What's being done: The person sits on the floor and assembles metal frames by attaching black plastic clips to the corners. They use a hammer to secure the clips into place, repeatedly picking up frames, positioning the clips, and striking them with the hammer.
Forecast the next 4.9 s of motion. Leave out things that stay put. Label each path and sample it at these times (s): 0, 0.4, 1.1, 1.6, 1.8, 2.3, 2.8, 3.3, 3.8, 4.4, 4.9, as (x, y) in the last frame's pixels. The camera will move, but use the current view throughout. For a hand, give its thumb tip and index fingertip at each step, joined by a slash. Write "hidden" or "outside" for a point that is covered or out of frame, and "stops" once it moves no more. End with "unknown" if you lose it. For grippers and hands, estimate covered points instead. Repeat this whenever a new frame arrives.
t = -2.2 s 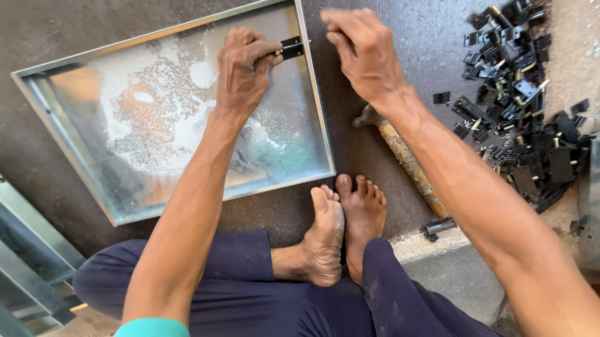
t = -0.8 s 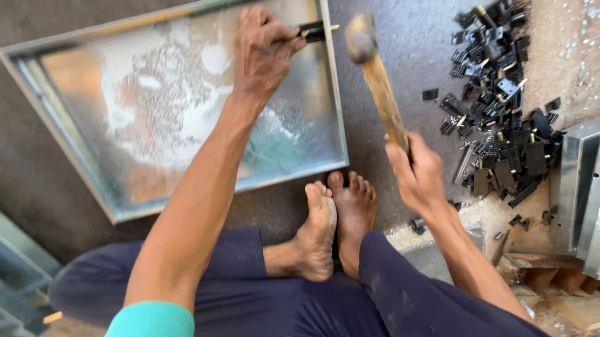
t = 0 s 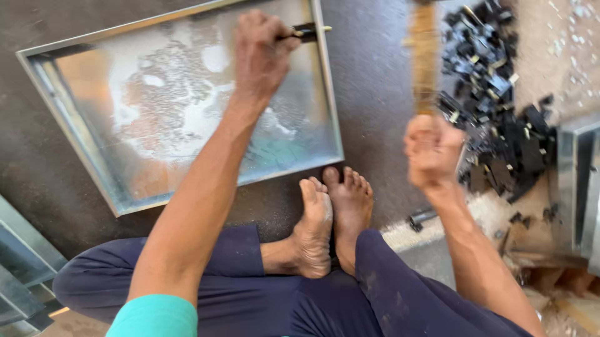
shallow rectangular metal frame: (187, 101) (187, 101) (198, 100) (202, 92) stops
wooden-handled hammer: (424, 61) (391, 50) (359, 27) (486, 70) (520, 75) (519, 60) (426, 78) (396, 104) (463, 56) (424, 70) (456, 112)
black latch clip with pin: (302, 34) (310, 33) (313, 30) (314, 26) stops
thin silver metal punch: (461, 159) (461, 159) (461, 159) (461, 159) (439, 139) (374, 80) (289, 2) outside outside outside (371, 89)
thick dark cylindrical punch: (424, 216) (424, 216) (424, 216) (424, 216) (424, 216) (424, 216) (424, 216) (424, 216) (424, 216) (424, 216) (451, 196)
left hand: (294, 40)/(282, 38) (297, 36)/(287, 32) (301, 41)/(291, 35) (433, 149)/(440, 146) (448, 161)/(448, 153) (416, 146)/(424, 139) outside (315, 0)/outside (319, 6)/outside (319, 5)/outside (432, 212)/(430, 209)
right hand: (424, 121)/(411, 142) (356, 96)/(372, 97) (321, 51)/(338, 46) (467, 91)/(465, 109) (502, 105)/(495, 124) (495, 93)/(490, 115) (427, 132)/(431, 150) (408, 148)/(414, 164) (439, 95)/(430, 114) (432, 119)/(430, 141) (460, 152)/(456, 175)

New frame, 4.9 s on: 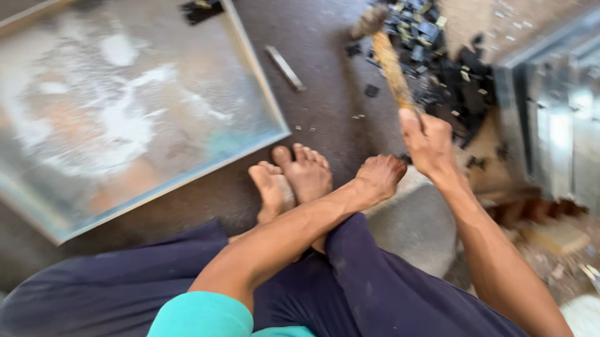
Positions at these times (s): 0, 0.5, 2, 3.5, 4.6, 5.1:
shallow rectangular metal frame: (117, 98) (117, 98) (117, 98) (117, 125) (130, 102) (136, 104)
wooden-handled hammer: (392, 73) (342, 80) (372, 19) (371, 16) (282, 49) (282, 34)
thick dark cylindrical punch: (403, 159) outside (315, 36) stops
left hand: (394, 177)/(393, 174) outside (220, 31)/outside (226, 167)/(214, 177) outside unknown
right hand: (403, 113)/(406, 137) (362, 119)/(369, 144) (381, 73)/(393, 68) (377, 39)/(397, 10) (307, 102)/(321, 115) (304, 92)/(320, 111)

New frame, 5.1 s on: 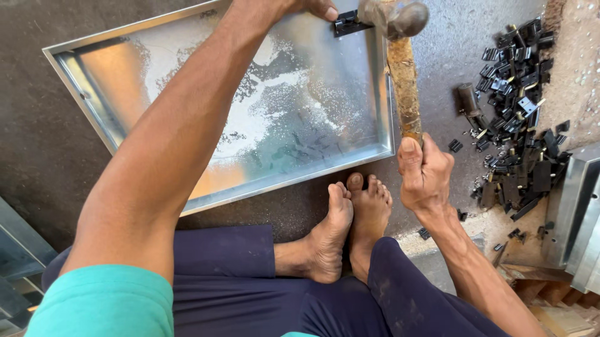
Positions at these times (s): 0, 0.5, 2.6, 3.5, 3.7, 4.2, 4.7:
shallow rectangular metal frame: (242, 98) (245, 102) (254, 101) (254, 90) (257, 92) (228, 97) (333, 89)
wooden-handled hammer: (404, 82) (417, 87) (378, 116) (416, 86) (409, 121) (440, 76) (459, 114)
right hand: (408, 141)/(407, 158) (420, 150)/(414, 167) (395, 157)/(394, 165) (399, 124)/(397, 132) (418, 167)/(416, 169) (455, 116)/(472, 108) (393, 146)/(414, 114)

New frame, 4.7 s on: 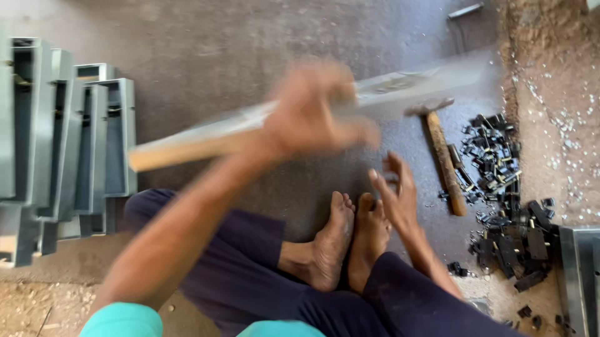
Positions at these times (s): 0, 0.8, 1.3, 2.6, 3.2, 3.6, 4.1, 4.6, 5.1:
shallow rectangular metal frame: (319, 110) (243, 106) (236, 123) (220, 128) stops
black latch clip with pin: hidden hidden hidden hidden (355, 180) (292, 156) (303, 151) (312, 152) (316, 150)
left hand: (360, 133)/(333, 114) (174, 136)/(140, 129) (242, 183)/(231, 171) (420, 207)/(419, 208) (365, 158)/(365, 159) (295, 163)/(292, 142) (298, 153)/(302, 153) (306, 149)/(313, 149) (314, 152)/(313, 144)
right hand: (372, 174)/(387, 155) (359, 188)/(361, 174) (422, 201)/(425, 198) (459, 178)/(480, 169) (401, 199)/(406, 190) (392, 215)/(396, 212) (363, 174)/(361, 169) (336, 172)/(336, 163) (345, 139)/(342, 125)

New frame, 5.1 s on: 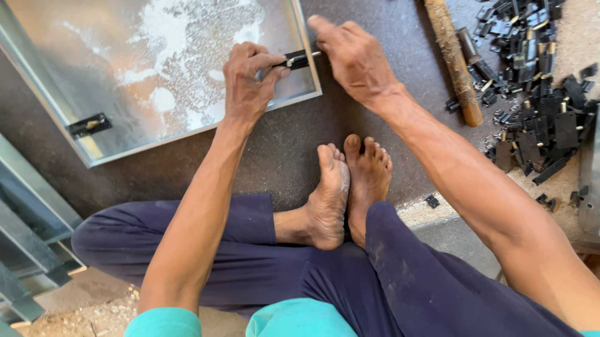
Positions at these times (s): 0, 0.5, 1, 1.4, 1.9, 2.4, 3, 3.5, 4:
shallow rectangular metal frame: (155, 51) (158, 70) (180, 62) stops
wooden-handled hammer: (452, 54) (452, 54) (440, 44) (447, 26) (344, 76) (375, 74) (486, 165) (448, 114) (424, 108)
black latch clip with pin: (293, 61) (292, 55) (306, 50) (304, 52) (303, 50) (305, 56) (318, 45) stops
left hand: (288, 69)/(283, 57) (292, 63)/(286, 53) (304, 60)/(296, 53) (303, 60)/(297, 55) (305, 52)/(293, 61) (304, 53)/(295, 58) (494, 39)/(511, 27) outside outside
right hand: (326, 44)/(317, 22) (305, 58)/(315, 58) (442, 78)/(469, 65) (463, 71)/(462, 77) (378, 124)/(382, 142) (400, 127)/(395, 146) (466, 210)/(449, 221) (435, 166)/(423, 181) (426, 160)/(426, 179)

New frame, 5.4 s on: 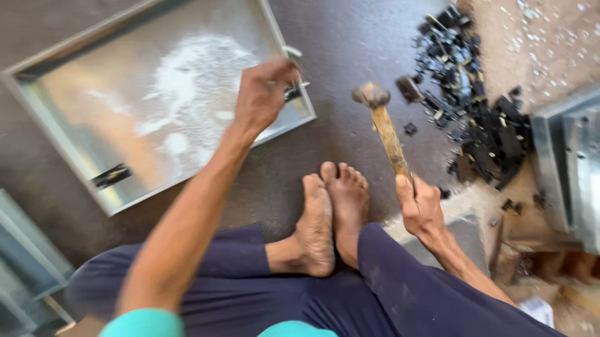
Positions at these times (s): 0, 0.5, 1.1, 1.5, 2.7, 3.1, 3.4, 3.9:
wooden-handled hammer: (390, 140) (406, 173) (363, 146) (485, 137) (393, 178) stops
thin silver metal punch: (292, 56) (371, 122) (444, 184) stops
thick dark cylindrical punch: (409, 89) (406, 82) (284, 91) (294, 81) (386, 194) (386, 194) hidden hidden
left hand: (287, 77)/(296, 73) (400, 88)/(402, 76) (273, 89)/(278, 72) (288, 82)/(291, 73) (286, 116)/(271, 101) (265, 132)/(248, 114) (273, 106)/(269, 94) (247, 151)/(233, 139)
right hand: (399, 175)/(401, 191) (415, 211)/(409, 227) (382, 176)/(385, 193) (417, 155)/(396, 156) (412, 99)/(418, 89) (413, 100)/(415, 101) (359, 136)/(363, 129) (345, 163)/(339, 156)

